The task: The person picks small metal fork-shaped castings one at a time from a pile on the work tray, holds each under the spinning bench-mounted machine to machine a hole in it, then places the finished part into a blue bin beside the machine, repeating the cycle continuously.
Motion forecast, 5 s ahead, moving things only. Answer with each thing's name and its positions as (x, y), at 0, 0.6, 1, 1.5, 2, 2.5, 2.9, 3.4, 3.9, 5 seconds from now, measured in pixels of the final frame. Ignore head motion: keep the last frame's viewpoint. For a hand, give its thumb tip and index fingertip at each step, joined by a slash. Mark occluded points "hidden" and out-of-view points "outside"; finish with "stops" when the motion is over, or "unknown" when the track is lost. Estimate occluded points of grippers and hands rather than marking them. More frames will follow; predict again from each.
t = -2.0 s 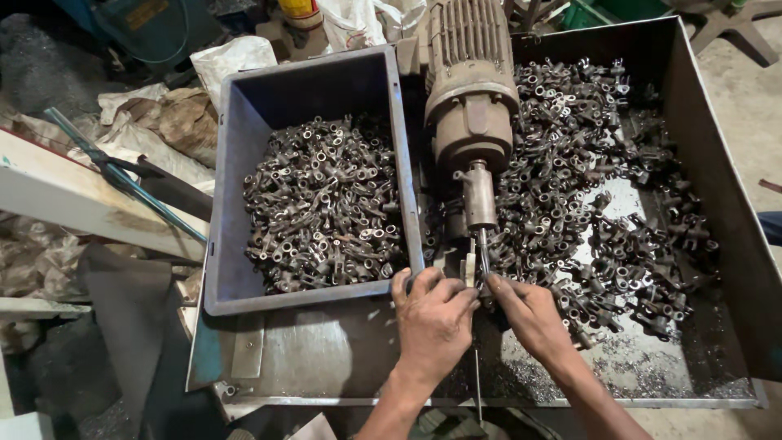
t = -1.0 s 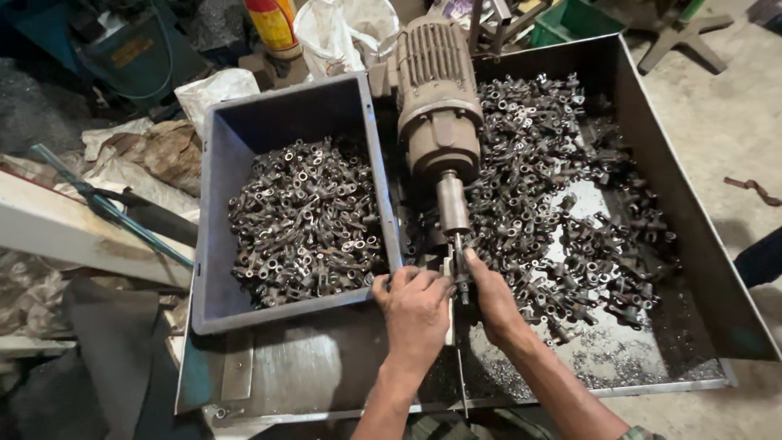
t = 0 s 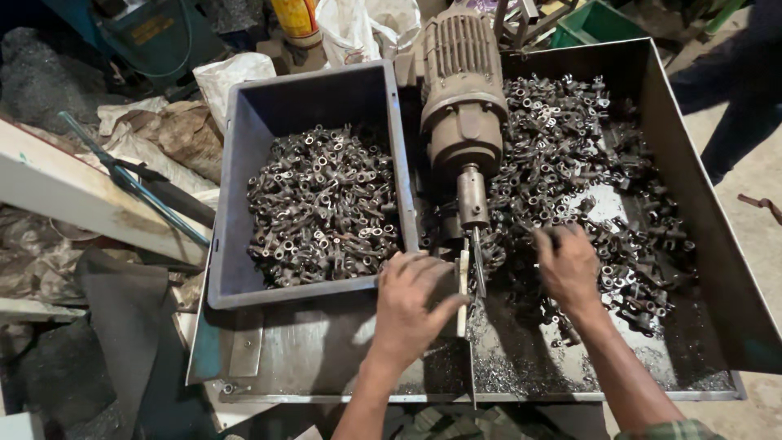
small metal fork casting: (547, 237) (489, 306) (479, 300) (477, 293) (477, 285) (477, 319) hidden hidden hidden hidden
small metal fork casting: hidden hidden hidden hidden hidden hidden hidden hidden (546, 258) (496, 322)
left hand: (467, 301)/(447, 264) (477, 323)/(462, 273) (472, 310)/(463, 276) (469, 295)/(462, 263) (469, 289)/(466, 275) (467, 322)/(460, 309) (363, 263)/(385, 257) (469, 302)/(456, 278) (467, 305)/(458, 286) (482, 342)/(459, 281)
right hand: (534, 233)/(543, 233) (505, 293)/(509, 300) (502, 286)/(501, 305) (490, 257)/(482, 295) (494, 252)/(469, 264) (508, 298)/(480, 339) (520, 269)/(552, 268) (526, 262)/(547, 262) (526, 260)/(545, 260) (517, 305)/(512, 300)

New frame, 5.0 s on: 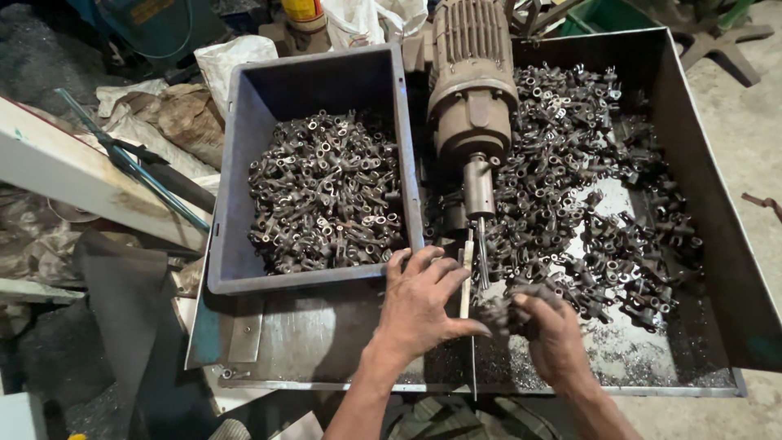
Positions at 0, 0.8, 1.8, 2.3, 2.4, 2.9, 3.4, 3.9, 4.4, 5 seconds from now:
small metal fork casting: (499, 314) (487, 297) (481, 289) (484, 280) (482, 280) (481, 275) (477, 278) (486, 302) hidden hidden
small metal fork casting: hidden hidden hidden hidden hidden hidden hidden hidden (526, 307) (484, 296)
left hand: (485, 334)/(463, 272) (472, 309)/(469, 293) (469, 294)/(468, 267) (468, 288)/(473, 271) (465, 288)/(470, 273) (464, 288)/(470, 269) (471, 292)/(468, 271) (457, 309)/(457, 296) (476, 316)/(453, 264) (473, 307)/(466, 275)
right hand: (521, 297)/(515, 292) (513, 294)/(503, 284) (499, 257)/(501, 302) (500, 253)/(479, 269) (499, 250)/(475, 272) (495, 250)/(471, 263) (490, 249)/(474, 284) (511, 313)/(497, 325) (548, 322)/(542, 308) (497, 301)/(500, 288)

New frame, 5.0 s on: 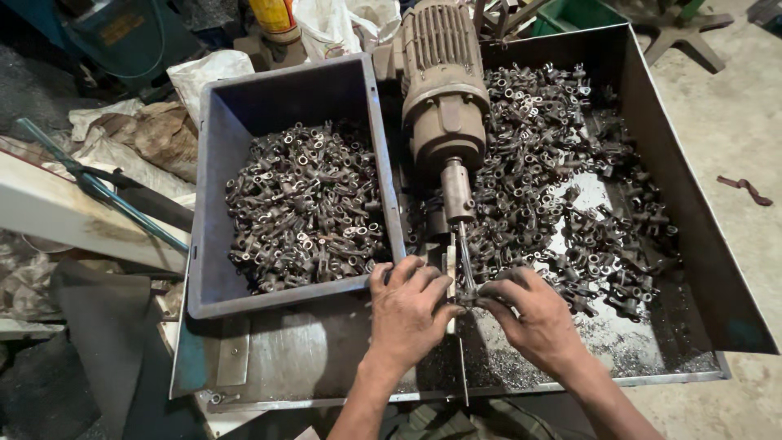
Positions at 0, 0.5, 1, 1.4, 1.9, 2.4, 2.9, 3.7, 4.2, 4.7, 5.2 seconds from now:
small metal fork casting: (469, 299) (466, 295) (471, 299) (453, 299) (462, 291) (453, 287) (456, 279) (456, 282) (461, 317) hidden hidden
left hand: (459, 311)/(450, 280) (459, 311)/(452, 274) (451, 307)/(453, 287) (442, 286)/(459, 285) unknown
right hand: (483, 304)/(485, 290) (480, 299)/(476, 282) (488, 308)/(482, 290) (467, 302)/(474, 289) (459, 291)/(467, 280) (465, 288)/(469, 277) (468, 284)/(468, 275) (470, 282)/(468, 269) (473, 325)/(468, 311) (537, 294)/(542, 269) (515, 311)/(514, 284)

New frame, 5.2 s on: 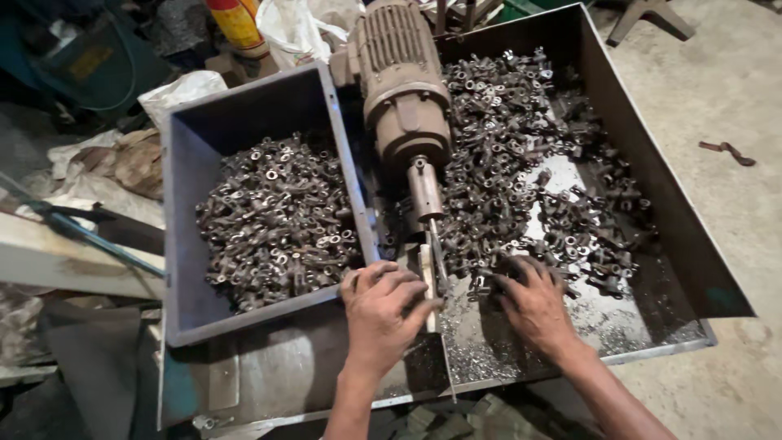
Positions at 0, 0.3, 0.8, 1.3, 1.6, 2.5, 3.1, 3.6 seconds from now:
small metal fork casting: (485, 287) (455, 306) (446, 292) (444, 279) (443, 278) (409, 289) hidden hidden
small metal fork casting: hidden hidden hidden hidden hidden (530, 303) (484, 314) (453, 297)
left hand: (440, 304)/(423, 288) (448, 324)/(430, 292) (440, 309)/(435, 288) (436, 292)/(429, 276) (432, 289)/(428, 273) (400, 309)/(396, 293) (453, 328)/(425, 281) (441, 315)/(434, 295)
right hand: (501, 301)/(497, 275) (477, 314)/(468, 292) (464, 297)/(455, 281) (460, 282)/(454, 265) (460, 278)/(457, 257) (513, 312)/(500, 294) (510, 312)/(503, 301) (478, 296)/(471, 284)

